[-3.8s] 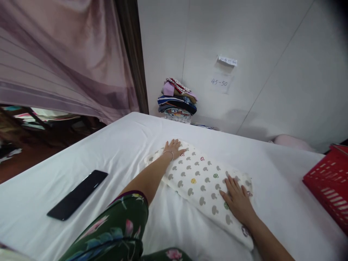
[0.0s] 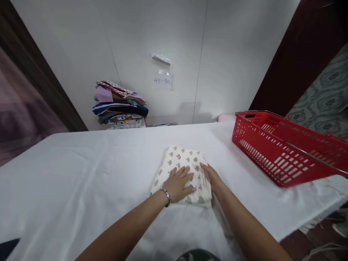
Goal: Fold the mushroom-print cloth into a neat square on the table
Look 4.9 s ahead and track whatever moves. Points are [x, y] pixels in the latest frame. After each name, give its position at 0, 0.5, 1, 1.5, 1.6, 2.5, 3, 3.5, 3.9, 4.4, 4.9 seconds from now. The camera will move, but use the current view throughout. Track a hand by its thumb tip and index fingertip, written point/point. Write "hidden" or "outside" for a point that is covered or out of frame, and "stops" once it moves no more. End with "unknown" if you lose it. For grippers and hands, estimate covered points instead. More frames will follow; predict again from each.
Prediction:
white mushroom-print cloth: [184, 175] [184, 175] [183, 176] [183, 175] [184, 175] [186, 175] [187, 178] [156, 183] [158, 183] [158, 181] [156, 186]
left hand: [196, 189]/[194, 174] [199, 185]/[196, 175] [202, 174]/[199, 172] [207, 178]/[203, 179] [207, 179]/[204, 179] [171, 179]/[169, 169] [170, 168]/[167, 169] [137, 186]/[134, 191] [144, 207]/[142, 192] [140, 216]/[143, 199] [139, 217]/[143, 200]
right hand: [201, 165]/[195, 160] [203, 160]/[205, 155] [202, 154]/[203, 150] [204, 154]/[204, 152] [201, 158]/[204, 151] [189, 191]/[187, 178] [205, 188]/[208, 176] [179, 186]/[176, 175] [187, 186]/[185, 181] [194, 189]/[194, 186] [184, 198]/[188, 196]

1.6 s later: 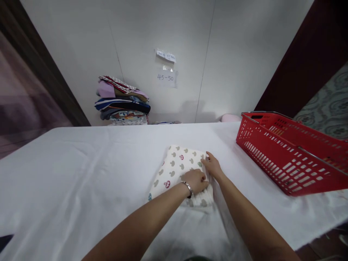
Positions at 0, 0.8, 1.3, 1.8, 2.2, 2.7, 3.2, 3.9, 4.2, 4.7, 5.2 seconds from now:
white mushroom-print cloth: [184, 176] [186, 177] [187, 179] [154, 184] [156, 184] [157, 182] [155, 187] [156, 185] [158, 185] stops
left hand: [208, 183]/[205, 182] [170, 180]/[169, 169] [170, 169]/[167, 169] [135, 186]/[132, 191] [141, 209]/[139, 192] [136, 217]/[140, 200] [135, 219]/[140, 201] [131, 220]/[136, 201] [126, 221]/[135, 198] [131, 217]/[131, 195] [123, 220]/[127, 198]
right hand: [203, 159]/[206, 152] [189, 194]/[187, 180] [206, 192]/[209, 179] [178, 189]/[175, 177] [187, 189]/[185, 183] [195, 193]/[194, 189] [184, 202]/[188, 200] [177, 184]/[180, 184] [181, 174]/[180, 164] [186, 173]/[184, 163] [184, 175]/[183, 168]

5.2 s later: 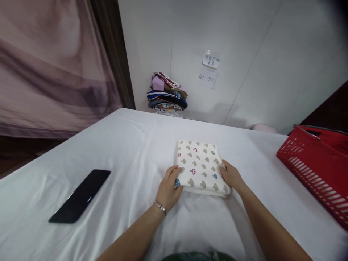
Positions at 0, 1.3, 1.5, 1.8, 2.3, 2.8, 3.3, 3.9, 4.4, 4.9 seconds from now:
white mushroom-print cloth: [201, 167] [199, 166] [198, 165] [194, 163] [201, 167] [201, 165] [202, 166] [200, 167] [201, 167] [198, 165]
left hand: [176, 185]/[181, 169] [218, 154]/[209, 149] [213, 150]/[208, 146] [214, 153]/[210, 150] [219, 154]/[213, 153] [212, 184]/[216, 176] [209, 180]/[215, 174] [213, 190]/[221, 184] [178, 187]/[186, 173] [170, 180]/[175, 172]
right hand: [221, 167]/[219, 161] [216, 168]/[213, 165] [217, 165]/[213, 162] [215, 167]/[213, 163] [218, 174]/[214, 165] [222, 169]/[217, 167] [221, 191]/[221, 191] [231, 169]/[226, 167] [211, 193]/[205, 176] [216, 191]/[204, 178]

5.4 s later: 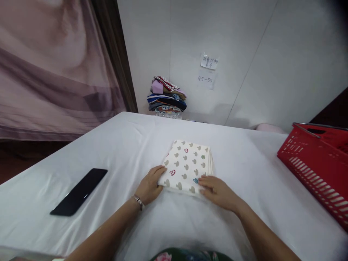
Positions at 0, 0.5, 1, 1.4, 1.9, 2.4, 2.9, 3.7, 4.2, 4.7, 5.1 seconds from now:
white mushroom-print cloth: [188, 165] [188, 170] [180, 153] stops
left hand: [157, 184]/[167, 170] [164, 178]/[162, 168] [156, 141]/[157, 133] [181, 165]/[181, 161] [177, 167]/[178, 166] [175, 167]/[177, 167] [170, 168]/[172, 165] [181, 163]/[178, 165] [181, 169]/[179, 168] [181, 163]/[179, 165] [181, 169]/[179, 166]
right hand: [204, 188]/[197, 178] [198, 150]/[200, 146] [201, 155]/[202, 157] [212, 161]/[208, 158] [211, 162]/[205, 159] [208, 168]/[201, 163] [203, 167]/[199, 165] [197, 163]/[195, 166] [196, 166]/[196, 168] [198, 164]/[196, 167] [197, 163]/[196, 165]

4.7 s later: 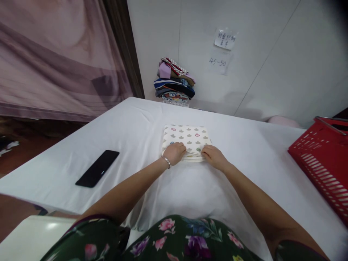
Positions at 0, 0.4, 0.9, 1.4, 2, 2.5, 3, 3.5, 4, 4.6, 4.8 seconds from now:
left hand: [186, 151]/[185, 152] [186, 156]/[185, 153] [180, 154]/[183, 155] [179, 152]/[185, 148] [179, 158]/[184, 156] [177, 156]/[173, 156] [181, 150]/[178, 141] [180, 150]/[179, 142] [182, 133]/[176, 127] unknown
right hand: [203, 153]/[201, 155] [202, 152]/[201, 154] [204, 156]/[202, 158] [202, 155]/[198, 151] [207, 158]/[199, 156] [208, 163]/[199, 160] [195, 151]/[192, 150] [192, 139]/[197, 132] [191, 139]/[196, 133] [190, 133]/[194, 127] [192, 135]/[195, 129]

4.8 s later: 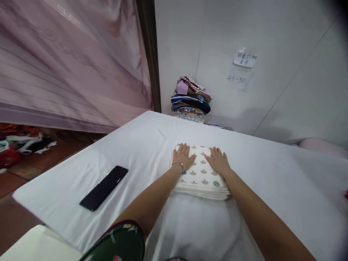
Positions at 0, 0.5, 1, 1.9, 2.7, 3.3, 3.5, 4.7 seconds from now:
white mushroom-print cloth: [200, 170] [201, 169] [202, 169] [205, 174] stops
left hand: [195, 155]/[190, 147] [190, 158]/[182, 146] [184, 176]/[174, 163] [205, 197]/[204, 196] [206, 203]/[202, 201] [205, 206]/[202, 209] [209, 184]/[207, 179] [187, 174]/[183, 172]
right hand: [207, 156]/[211, 150] [220, 177]/[223, 166] [229, 187]/[235, 174] [226, 196]/[220, 192] [227, 204]/[221, 199] [208, 176]/[209, 165] [208, 177]/[210, 166] [227, 177]/[233, 169]

